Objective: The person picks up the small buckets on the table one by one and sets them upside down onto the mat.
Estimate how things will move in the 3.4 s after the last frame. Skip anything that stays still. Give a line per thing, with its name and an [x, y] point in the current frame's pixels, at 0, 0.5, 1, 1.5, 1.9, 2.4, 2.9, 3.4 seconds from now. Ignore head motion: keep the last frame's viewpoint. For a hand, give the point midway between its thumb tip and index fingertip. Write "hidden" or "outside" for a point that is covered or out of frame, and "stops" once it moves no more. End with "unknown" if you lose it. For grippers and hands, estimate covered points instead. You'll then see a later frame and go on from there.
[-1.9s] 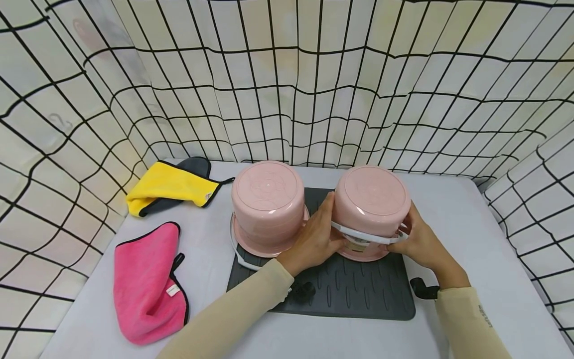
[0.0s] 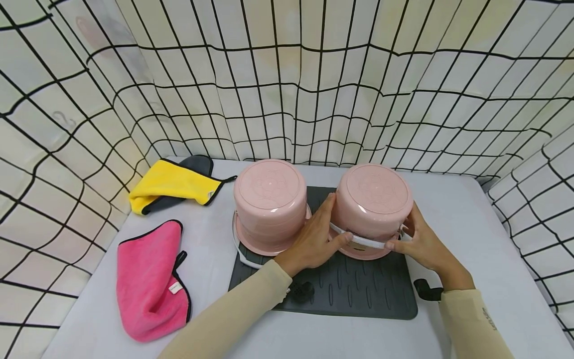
right hand: [379, 218] [379, 217] [381, 213] [392, 207] [399, 210] [411, 214] [424, 221] [445, 234]

